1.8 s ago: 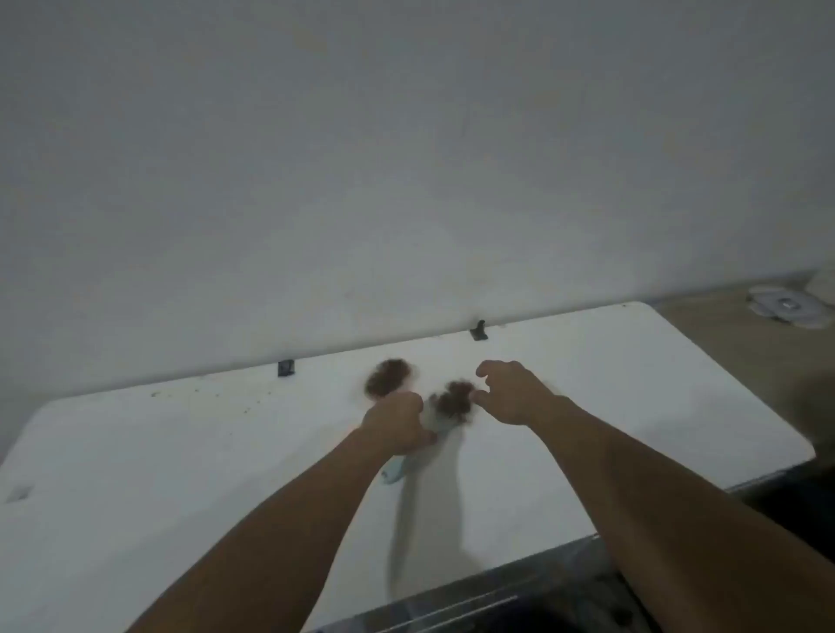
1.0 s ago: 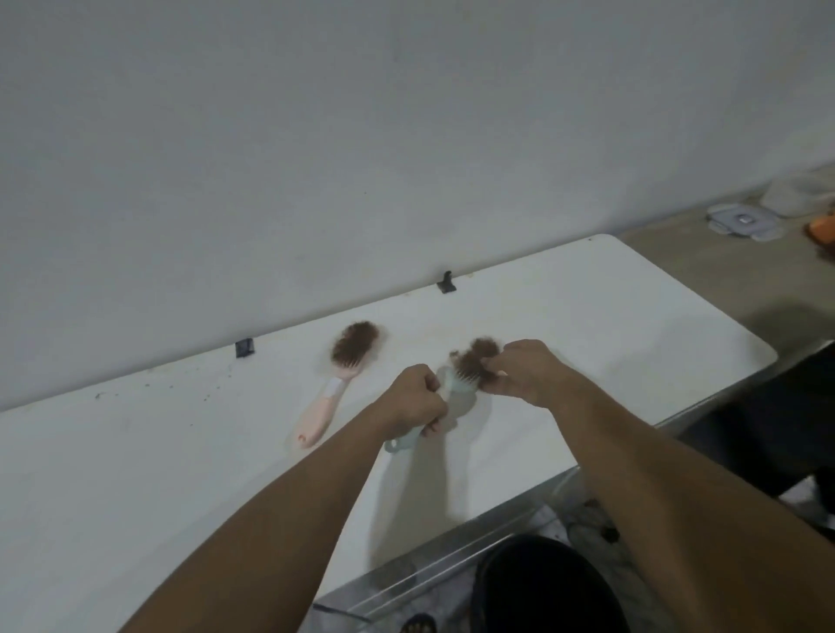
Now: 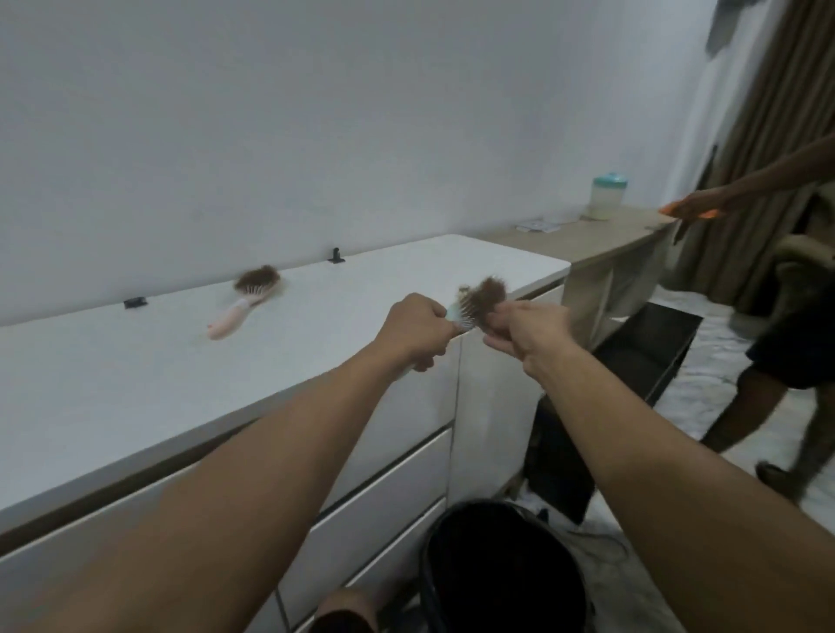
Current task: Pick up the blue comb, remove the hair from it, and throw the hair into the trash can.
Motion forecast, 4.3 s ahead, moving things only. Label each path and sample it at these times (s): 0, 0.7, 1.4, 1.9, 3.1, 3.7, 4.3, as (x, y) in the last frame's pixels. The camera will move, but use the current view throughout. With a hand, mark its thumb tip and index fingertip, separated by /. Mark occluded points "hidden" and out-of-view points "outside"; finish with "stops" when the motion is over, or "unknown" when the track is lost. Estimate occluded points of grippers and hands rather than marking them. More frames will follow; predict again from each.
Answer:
light blue comb: (453, 318) (488, 468) (500, 532) (489, 564) (480, 562) (479, 555) (481, 543)
brown hair clump: (484, 299) (516, 453) (523, 532) (506, 547) (509, 559) (507, 556) (507, 549)
left hand: (461, 330)/(448, 334) (493, 478)/(479, 485) (523, 536)/(503, 556) (498, 549)/(486, 576) (496, 564)/(476, 587) (496, 559)/(478, 585) (494, 545)/(478, 575)
right hand: (487, 322)/(494, 312) (512, 466)/(529, 456) (529, 533)/(535, 531) (516, 550)/(507, 515) (539, 539)/(526, 533) (526, 541)/(519, 538) (509, 560)/(500, 540)

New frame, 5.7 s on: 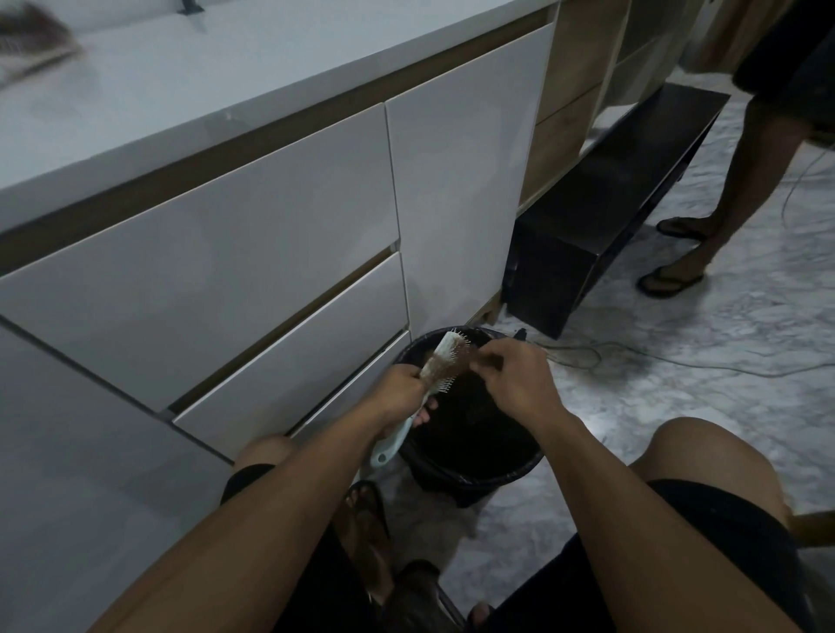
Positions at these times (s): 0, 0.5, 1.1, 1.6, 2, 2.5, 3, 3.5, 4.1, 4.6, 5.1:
light blue comb: (420, 386) (434, 391) (440, 387) (435, 383) (443, 373) (430, 372) (419, 375) (393, 367) (371, 355) (423, 377) (409, 356)
brown hair clump: (454, 363) (466, 365) (469, 351) (460, 342) (465, 340) (452, 335) (441, 330) (431, 356) (435, 351) (432, 396) (432, 396)
left hand: (426, 382)/(435, 392) (447, 385)/(451, 396) (441, 382)/(455, 385) (440, 372)/(451, 374) (447, 364)/(456, 367) (430, 368)/(445, 365) (456, 333)/(444, 371) (423, 332)/(402, 358) (404, 308)/(392, 348) (460, 331)/(449, 378) (436, 302)/(432, 349)
right hand: (476, 360)/(469, 355) (456, 377)/(446, 359) (450, 361)/(467, 331) (470, 364)/(473, 355) (466, 356)/(473, 340) (477, 355)/(477, 348) (471, 369)/(447, 350) (470, 381)/(456, 381) (494, 376)/(483, 384) (456, 375)/(466, 332) (494, 365)/(488, 382)

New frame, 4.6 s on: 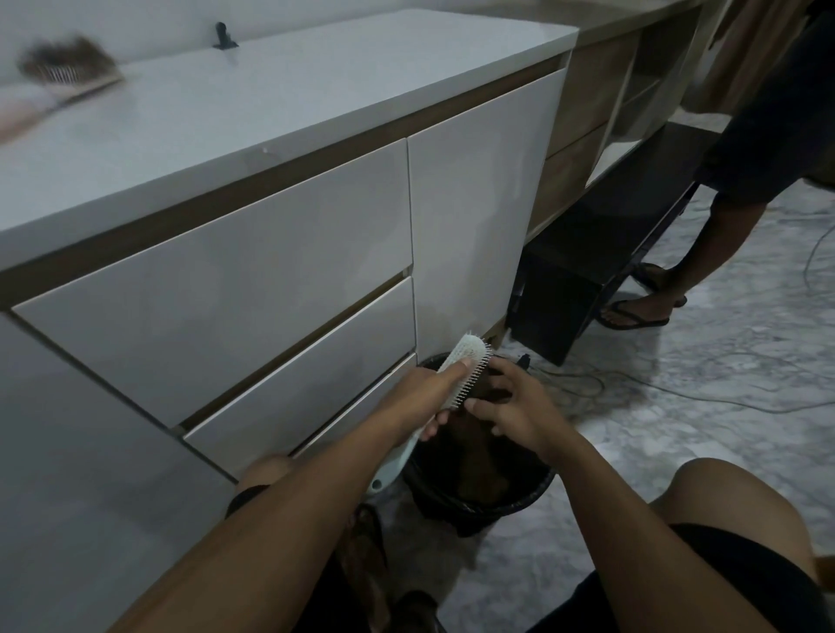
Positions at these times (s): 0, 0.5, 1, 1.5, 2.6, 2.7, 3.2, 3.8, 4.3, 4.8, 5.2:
light blue comb: (433, 402) (420, 380) (442, 387) (445, 380) (444, 379) (445, 380) (430, 382) (451, 402) (449, 406) (452, 409) (458, 399)
left hand: (471, 358)/(459, 404) (449, 329)/(442, 374) (454, 338)/(462, 383) (451, 339)/(455, 368) (451, 341)/(444, 356) (451, 342)/(444, 360) (428, 378)/(430, 370) (448, 403)/(461, 395) (449, 406)/(467, 397) (448, 413)/(470, 402) (456, 414)/(471, 392)
right hand: (466, 401)/(475, 358) (503, 393)/(497, 409) (460, 397)/(476, 365) (460, 395)/(461, 382) (463, 393)/(455, 400) (464, 393)/(461, 399) (486, 390)/(483, 403) (463, 386)/(493, 363) (501, 360)/(507, 357) (507, 356)/(506, 348) (472, 380)/(508, 346)

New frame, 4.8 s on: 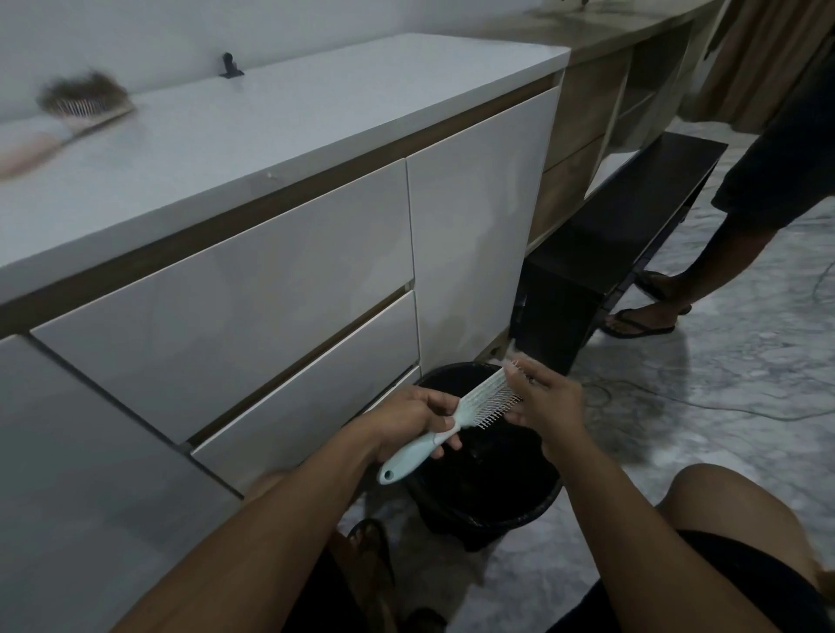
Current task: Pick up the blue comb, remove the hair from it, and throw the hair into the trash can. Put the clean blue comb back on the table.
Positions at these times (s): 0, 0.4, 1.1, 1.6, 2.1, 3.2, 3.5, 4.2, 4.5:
light blue comb: (454, 422) (460, 412) (455, 416) (455, 414) (455, 414) (452, 400) (447, 372) (227, 73) (48, 51)
left hand: (450, 426)/(472, 415) (459, 427)/(473, 405) (458, 437)/(454, 389) (454, 426)/(459, 397) (452, 426)/(457, 404) (461, 417)/(458, 414) (455, 388)/(448, 372) (254, 108)/(239, 93) (84, 92)/(75, 84)
right hand: (508, 368)/(507, 360) (474, 392)/(509, 358) (465, 404)/(512, 361) (505, 364)/(522, 367) (525, 359)/(516, 378) (518, 366)/(519, 369) (485, 340)/(507, 318) (296, 9)/outside outside

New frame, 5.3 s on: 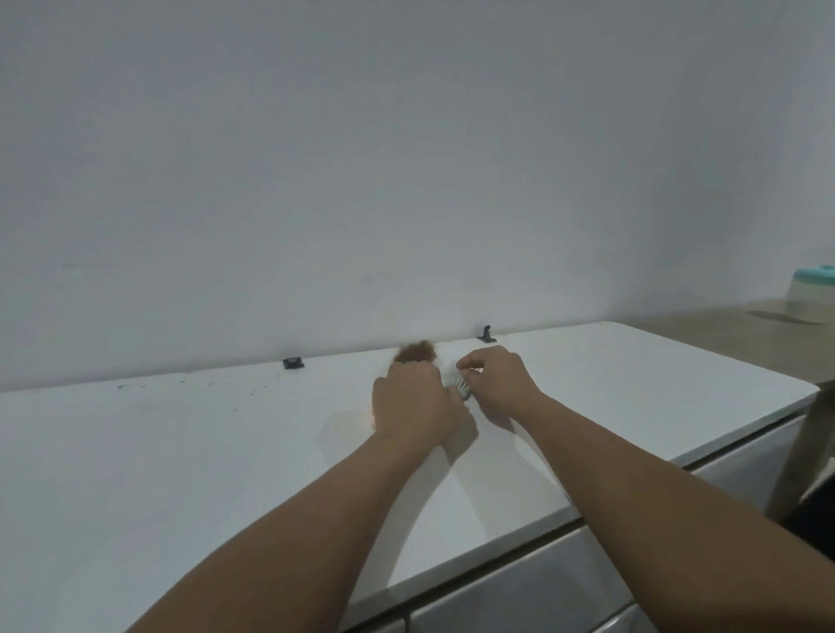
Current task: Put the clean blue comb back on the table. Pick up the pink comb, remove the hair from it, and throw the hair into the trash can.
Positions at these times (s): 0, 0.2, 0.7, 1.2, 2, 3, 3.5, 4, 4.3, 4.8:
pink comb: (404, 378) (405, 375) (400, 373) (471, 329) (649, 518) outside outside outside outside outside
brown hair clump: (415, 352) (416, 353) (419, 339) (496, 282) (669, 417) outside outside outside outside outside
left hand: (445, 379)/(434, 390) (404, 377)/(395, 379) (394, 384)/(391, 389) (475, 351)/(469, 334) (708, 547)/(681, 513) outside outside outside outside outside
right hand: (471, 371)/(460, 369) (465, 366)/(453, 363) (452, 357)/(454, 352) (511, 289)/(521, 282) (724, 440)/(708, 425) outside outside outside outside outside

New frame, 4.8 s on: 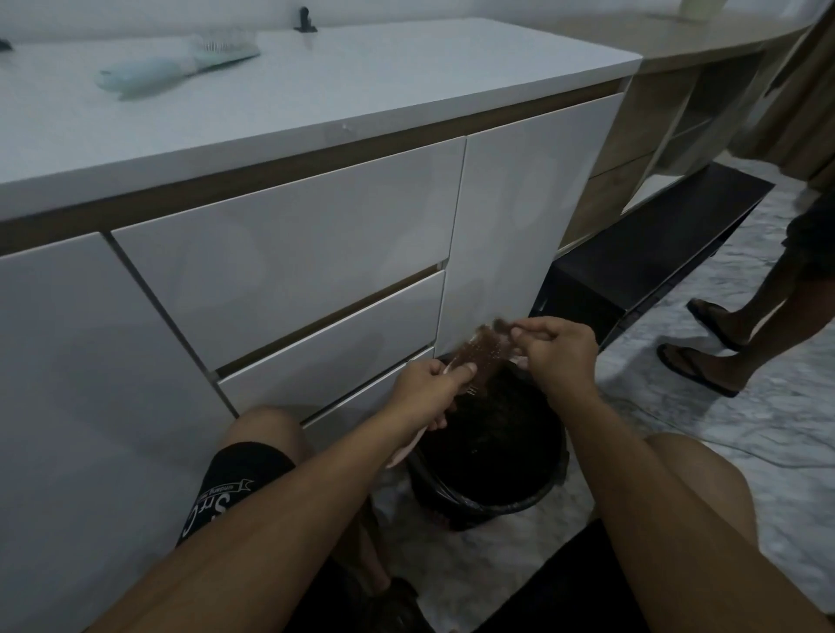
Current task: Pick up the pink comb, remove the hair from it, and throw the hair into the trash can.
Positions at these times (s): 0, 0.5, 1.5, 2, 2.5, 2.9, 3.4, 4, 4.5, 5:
pink comb: (445, 392) (443, 382) (431, 371) (426, 373) (422, 358) (428, 361) (417, 358) (419, 348) (440, 351) (440, 350)
brown hair clump: (484, 352) (479, 361) (469, 358) (469, 351) (460, 341) (461, 345) (454, 331) (446, 322) (463, 331) (464, 326)
left hand: (473, 362)/(461, 386) (482, 374)/(460, 390) (459, 364)/(444, 382) (456, 359)/(436, 376) (460, 357)/(433, 373) (439, 345)/(439, 366) (430, 329)/(429, 357) (423, 319)/(431, 345) (440, 345)/(453, 355) (440, 342)/(454, 355)
right hand: (517, 330)/(515, 323) (507, 330)/(505, 318) (489, 350)/(492, 317) (512, 341)/(511, 331) (507, 337)/(496, 324) (467, 360)/(480, 333) (488, 348)/(491, 336) (484, 351)/(491, 343) (470, 353)/(469, 343) (466, 352)/(463, 335)

